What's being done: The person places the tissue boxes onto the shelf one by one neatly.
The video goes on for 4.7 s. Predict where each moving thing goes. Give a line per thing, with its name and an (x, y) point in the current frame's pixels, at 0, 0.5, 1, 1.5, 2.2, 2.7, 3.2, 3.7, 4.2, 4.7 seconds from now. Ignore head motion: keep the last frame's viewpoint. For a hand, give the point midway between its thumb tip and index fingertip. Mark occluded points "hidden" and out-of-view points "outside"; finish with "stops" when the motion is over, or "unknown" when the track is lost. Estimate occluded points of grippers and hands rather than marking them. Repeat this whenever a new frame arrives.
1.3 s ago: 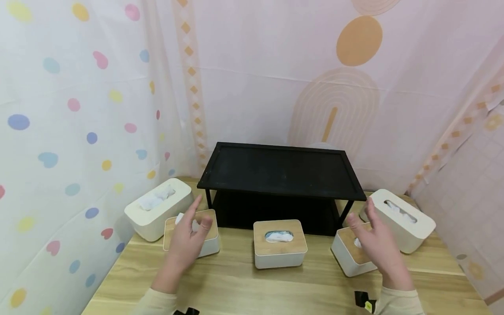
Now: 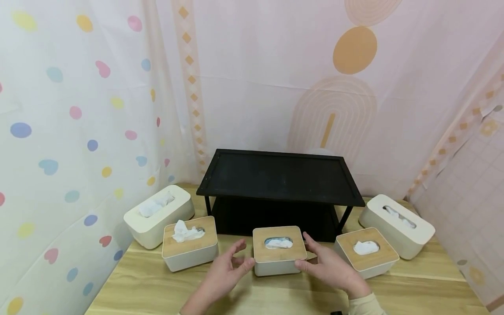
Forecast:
white tissue box with wooden lid: (280, 249) (279, 250) (279, 250) (279, 250) (275, 250) (270, 249) (264, 241) (259, 229) (257, 222) (257, 219)
left hand: (240, 247) (240, 248) (242, 250) (245, 252) (241, 249) (237, 248) (231, 240) (229, 225) (229, 221) (236, 232)
right hand: (288, 245) (286, 243) (288, 243) (288, 242) (286, 241) (282, 241) (276, 235) (271, 226) (265, 220) (264, 219)

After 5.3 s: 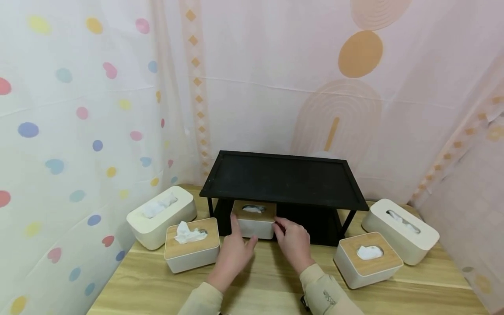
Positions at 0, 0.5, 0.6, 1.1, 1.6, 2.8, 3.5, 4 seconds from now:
white tissue box with wooden lid: (254, 218) (244, 215) (241, 214) (238, 213) stops
white tissue box with wooden lid: (192, 244) (192, 244) (192, 244) (192, 244) (192, 244) (193, 243) (206, 245) (234, 252)
left hand: (233, 223) (225, 218) (224, 217) (221, 213) (224, 215) (163, 238) (175, 238) (203, 245)
right hand: (261, 220) (252, 217) (250, 218) (246, 220) (246, 220) (234, 240) (234, 246) (246, 251)

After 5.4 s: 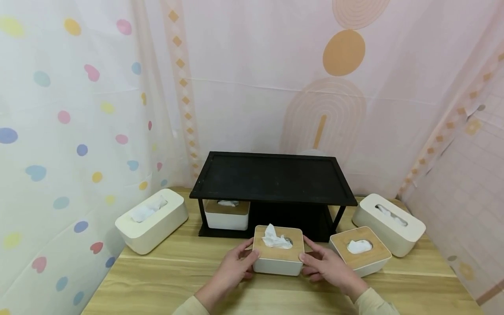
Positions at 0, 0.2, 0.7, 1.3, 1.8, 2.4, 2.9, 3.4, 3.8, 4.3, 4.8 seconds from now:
white tissue box with wooden lid: (278, 249) (278, 249) (277, 248) (276, 236) (275, 232) (273, 223) (272, 221) (271, 220) stops
left hand: (246, 242) (245, 241) (245, 244) (245, 233) (246, 230) (246, 230) (246, 232) (246, 231) (246, 229) (246, 229) (247, 237)
right hand: (290, 244) (290, 244) (288, 245) (287, 233) (285, 231) (283, 230) (279, 234) (279, 233) (275, 230) (274, 230) (272, 236)

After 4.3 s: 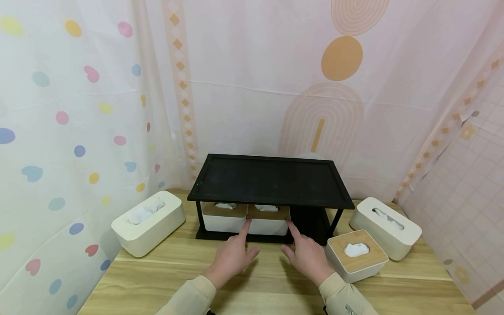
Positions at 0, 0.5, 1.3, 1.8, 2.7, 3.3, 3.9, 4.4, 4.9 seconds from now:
white tissue box with wooden lid: (357, 255) (357, 255) (357, 255) (357, 255) (326, 257) (297, 255) stops
left hand: (243, 232) (245, 240) (256, 252) (287, 269) (304, 272) (276, 255) (270, 248) (270, 246) (266, 243)
right hand: (272, 232) (270, 239) (271, 243) (335, 222) (319, 236) (297, 243) (301, 244) (304, 244) (306, 247)

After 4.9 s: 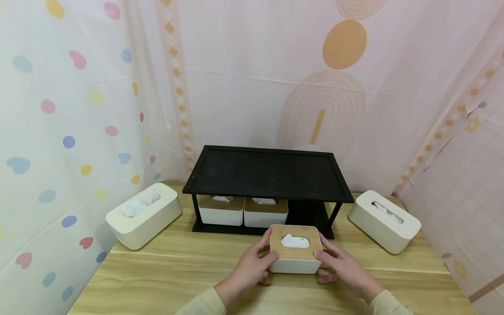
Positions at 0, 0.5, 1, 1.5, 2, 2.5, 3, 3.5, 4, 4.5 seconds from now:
white tissue box with wooden lid: (295, 249) (297, 249) (315, 240) (316, 231) (313, 227) (312, 222) (310, 218) stops
left hand: (263, 238) (265, 244) (282, 234) (284, 228) (284, 241) (283, 240) (282, 234) (281, 230) (281, 229) (279, 237)
right hand: (304, 241) (302, 247) (320, 241) (321, 232) (321, 230) (322, 231) (316, 232) (313, 229) (312, 228) (311, 240)

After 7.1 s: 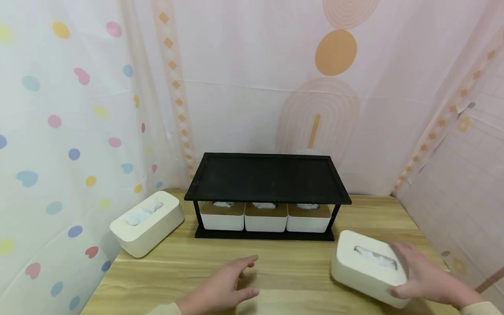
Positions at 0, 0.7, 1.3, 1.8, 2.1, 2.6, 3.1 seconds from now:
long cream plastic tissue box: (372, 267) (279, 262) (268, 259) stops
left hand: (249, 272) (241, 258) (228, 251) stops
right hand: (375, 263) (292, 251) (283, 249) stops

